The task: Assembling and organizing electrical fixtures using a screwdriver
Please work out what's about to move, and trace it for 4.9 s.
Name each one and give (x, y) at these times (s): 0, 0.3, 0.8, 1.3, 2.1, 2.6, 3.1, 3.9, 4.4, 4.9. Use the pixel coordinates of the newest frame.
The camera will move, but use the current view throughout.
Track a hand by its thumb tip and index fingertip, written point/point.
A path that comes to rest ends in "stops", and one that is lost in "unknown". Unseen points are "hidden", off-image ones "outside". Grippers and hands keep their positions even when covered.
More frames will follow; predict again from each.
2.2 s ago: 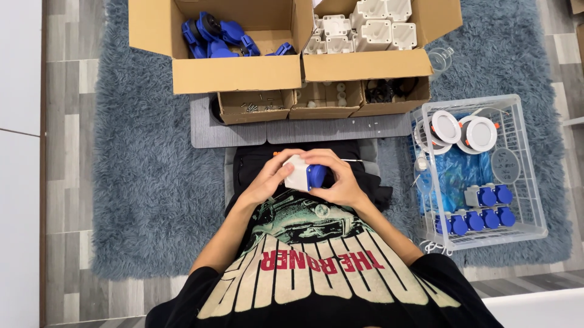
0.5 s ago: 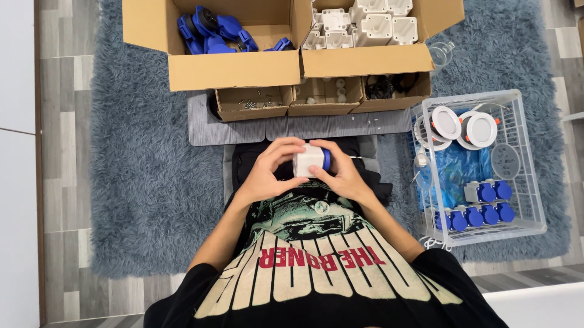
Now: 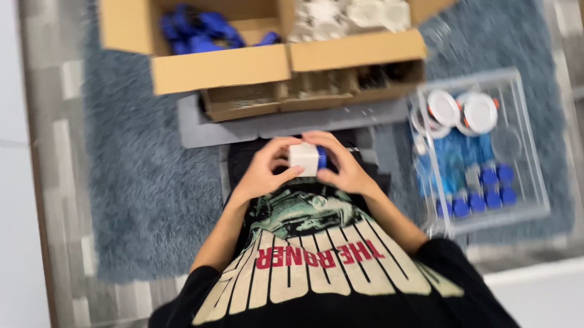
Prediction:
assembled blue and white socket: (308, 159) (314, 157) (474, 148) (461, 171) (459, 168) stops
blue socket cover with black core: (185, 22) (185, 22) hidden hidden hidden hidden (194, 23) (255, 120) (265, 127) (262, 127)
left hand: (301, 170)/(298, 141) (305, 179)/(307, 155) (305, 180)/(311, 161) (301, 178)/(308, 163) (218, 37)/(210, 23) unknown
right hand: (314, 172)/(305, 140) (320, 160)/(311, 138) (483, 148)/(496, 149) (456, 170)/(462, 160) (398, 182)/(392, 176) (366, 250)/(353, 238) (372, 101)/(364, 87) (345, 62)/(362, 69) (365, 72)/(370, 60) (365, 62)/(361, 55)

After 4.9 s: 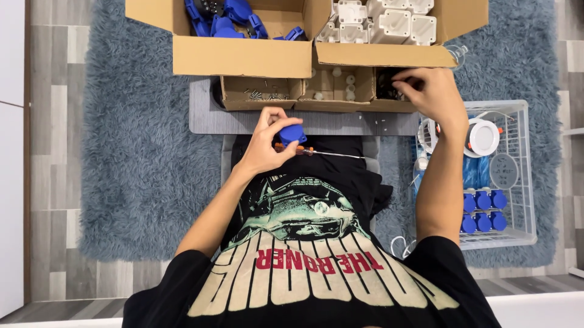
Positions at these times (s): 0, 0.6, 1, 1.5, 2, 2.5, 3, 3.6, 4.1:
blue socket cover with black core: (291, 135) (299, 136) (297, 126) (301, 127) (309, 128) stops
black rubber gasket: (399, 89) (403, 102) (352, 120) (335, 127) (316, 134) (309, 131) stops
left hand: (299, 143)/(299, 122) (308, 148)/(296, 125) (306, 135)/(301, 117) (305, 138)/(302, 120) (307, 142)/(302, 124) (300, 134)/(302, 132) (302, 134)/(303, 133) (302, 136)/(303, 136) (300, 140)/(299, 140)
right hand: (397, 88)/(394, 80) (407, 104)/(411, 98) (365, 121)/(367, 115) (341, 132)/(345, 128) (321, 141)/(322, 140) (317, 134)/(316, 132) (318, 133)/(317, 132) (319, 134)/(318, 134) (319, 137)/(317, 137)

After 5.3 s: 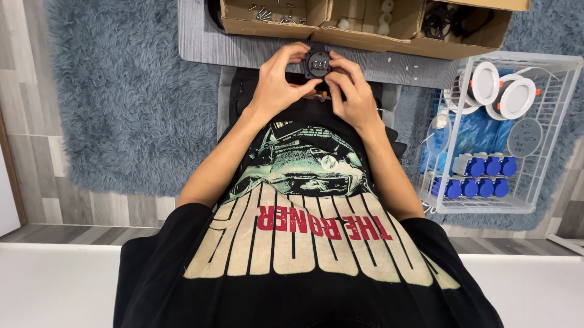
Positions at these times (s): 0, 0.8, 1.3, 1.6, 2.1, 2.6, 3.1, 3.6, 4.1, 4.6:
blue socket cover with black core: (318, 64) (331, 71) (330, 80) (328, 79) (317, 73) (305, 63) (294, 53) (312, 75) (328, 94) (313, 84)
black rubber gasket: (318, 65) (331, 74) (329, 83) (327, 82) (319, 74) (307, 64) (296, 55) hidden hidden hidden
white socket housing: outside outside outside outside outside outside (454, 10) (332, 85) (337, 90) (319, 74)
left hand: (315, 82)/(306, 49) (327, 87)/(326, 56) (320, 75)/(321, 70) (317, 73)/(329, 49) (307, 85)/(316, 43) (297, 80)/(303, 34) (287, 65)/(289, 19) (323, 103)/(317, 53) (331, 114)/(333, 85) (317, 92)/(321, 48)
right hand: (327, 80)/(328, 81) (342, 65)/(347, 58) (340, 72)/(344, 63) (342, 68)/(345, 58) outside outside (465, 21)/(466, 25) (326, 107)/(349, 54) (328, 107)/(348, 68) (323, 99)/(334, 66)

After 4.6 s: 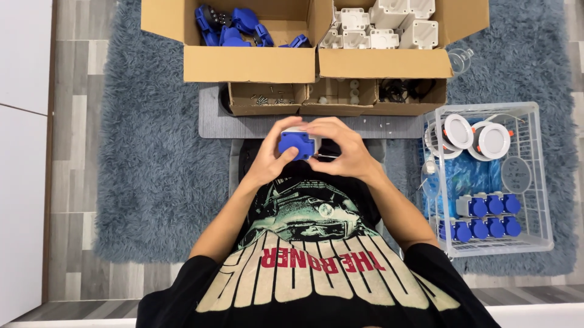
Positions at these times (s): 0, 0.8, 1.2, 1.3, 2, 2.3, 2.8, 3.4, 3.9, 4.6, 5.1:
blue socket cover with black core: (296, 146) (292, 151) (295, 154) (295, 153) (278, 142) (280, 143) (284, 145) (306, 154) (318, 164) (303, 151) (309, 166)
white socket housing: (299, 138) (298, 140) (299, 143) (300, 143) (288, 134) (289, 134) (291, 136) (306, 140) (314, 147) (308, 138) (309, 149)
small white cable gland cap: hidden hidden hidden hidden (319, 130) (306, 139) (308, 141) (325, 142) (325, 142) (324, 141) (311, 133)
left hand: (299, 151)/(299, 122) (307, 158)/(301, 131) (307, 159)/(304, 135) (306, 158)/(303, 135) (289, 142)/(290, 124) (290, 143)/(290, 124) (297, 145)/(294, 127) (321, 157)/(309, 131) (330, 166)/(321, 140) (318, 156)/(310, 130) (321, 170)/(314, 141)
right hand: (305, 155)/(306, 131) (313, 82)/(326, 94) (313, 85)/(323, 90) (314, 87)/(322, 89) (320, 138)/(319, 128) (310, 147)/(307, 140) (310, 147)/(308, 141) (321, 143)/(320, 140) (328, 133)/(316, 144) (327, 147)/(321, 138) (323, 137)/(312, 154)

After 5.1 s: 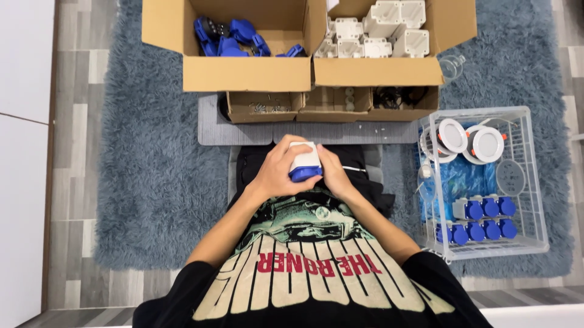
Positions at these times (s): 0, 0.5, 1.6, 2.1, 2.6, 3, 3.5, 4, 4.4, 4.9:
blue socket cover with black core: (306, 173) (275, 137) (285, 124) (290, 125) (290, 123) (288, 119) stops
white socket housing: (306, 156) (283, 132) (284, 129) (288, 131) (287, 129) (285, 126) (289, 125) stops
small white cable gland cap: (308, 140) (295, 132) hidden hidden hidden hidden hidden hidden hidden hidden
orange-handled screwdriver: (349, 168) (349, 168) hidden (333, 152) (303, 160) (314, 137) (278, 76) (271, 68) (321, 81) (332, 104)
small metal screw: hidden hidden hidden hidden hidden hidden hidden hidden (249, 83) (255, 118)
left hand: (317, 177)/(310, 149) (295, 152)/(281, 119) (298, 137)/(285, 111) (300, 138)/(288, 112) (299, 137)/(286, 112) (294, 137)/(283, 107) (297, 135)/(290, 109) (295, 138)/(286, 116) (249, 116)/(242, 97) (260, 126)/(260, 115)
right hand: (319, 144)/(308, 161) (301, 169)/(302, 164) (297, 146)/(305, 147) (298, 149)/(307, 152) (299, 171)/(303, 160) (329, 164)/(330, 145) (301, 94)/(330, 73) (291, 85)/(307, 72) (350, 91)/(381, 78) (363, 111)/(395, 92)

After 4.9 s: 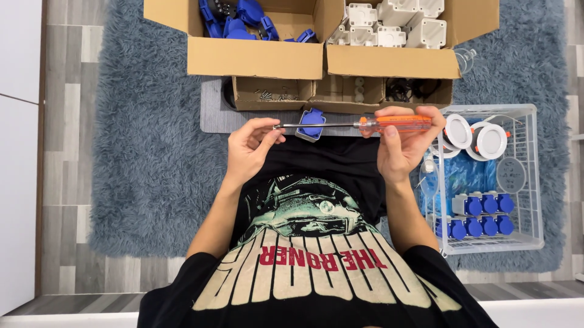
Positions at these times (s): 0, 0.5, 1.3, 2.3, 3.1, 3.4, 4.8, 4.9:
orange-handled screwdriver: (363, 124) (365, 122) (372, 111) (349, 98) (346, 100) stops
small metal screw: (276, 127) (283, 130) (311, 138) hidden hidden hidden hidden hidden
left hand: (278, 133)/(279, 121) (280, 132)/(288, 127) (308, 154)/(312, 136) (315, 142)/(311, 116) stops
right hand: (389, 127)/(423, 111) (387, 122)/(420, 102) (384, 104)/(429, 66) (359, 100)/(369, 57) (354, 101)/(361, 55) (343, 99)/(358, 54) (350, 102)/(343, 57) (353, 102)/(345, 57)

